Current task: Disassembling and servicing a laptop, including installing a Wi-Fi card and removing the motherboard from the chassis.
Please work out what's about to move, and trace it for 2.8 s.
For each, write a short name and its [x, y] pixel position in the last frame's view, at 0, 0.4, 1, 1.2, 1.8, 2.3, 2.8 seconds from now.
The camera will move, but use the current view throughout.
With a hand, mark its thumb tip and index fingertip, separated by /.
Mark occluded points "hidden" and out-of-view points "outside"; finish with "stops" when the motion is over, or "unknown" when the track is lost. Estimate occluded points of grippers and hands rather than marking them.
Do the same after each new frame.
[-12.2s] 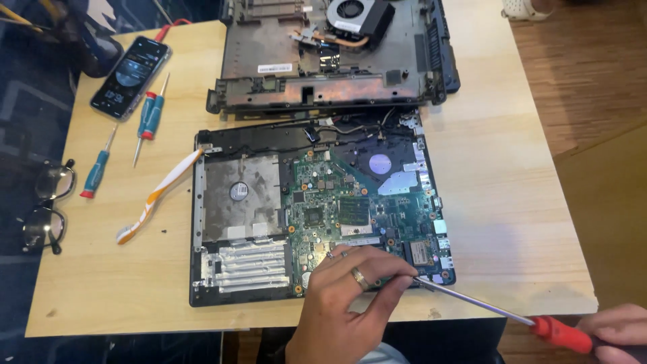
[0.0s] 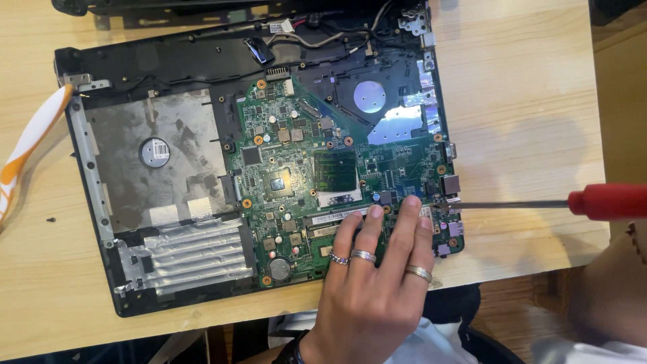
large red and black screwdriver: [596, 202] [554, 207] outside outside [620, 272] [606, 284] [554, 257]
left hand: [430, 240]/[427, 223] [415, 249]/[430, 226] [559, 264]/[551, 236] [520, 246]/[551, 250] [523, 255]/[541, 256] [547, 269]/[546, 259] [511, 243]/[534, 240]
right hand: [646, 230]/[632, 252] outside/[646, 158] [629, 171]/outside [622, 272]/outside [575, 348]/outside [607, 319]/outside outside/[612, 252]

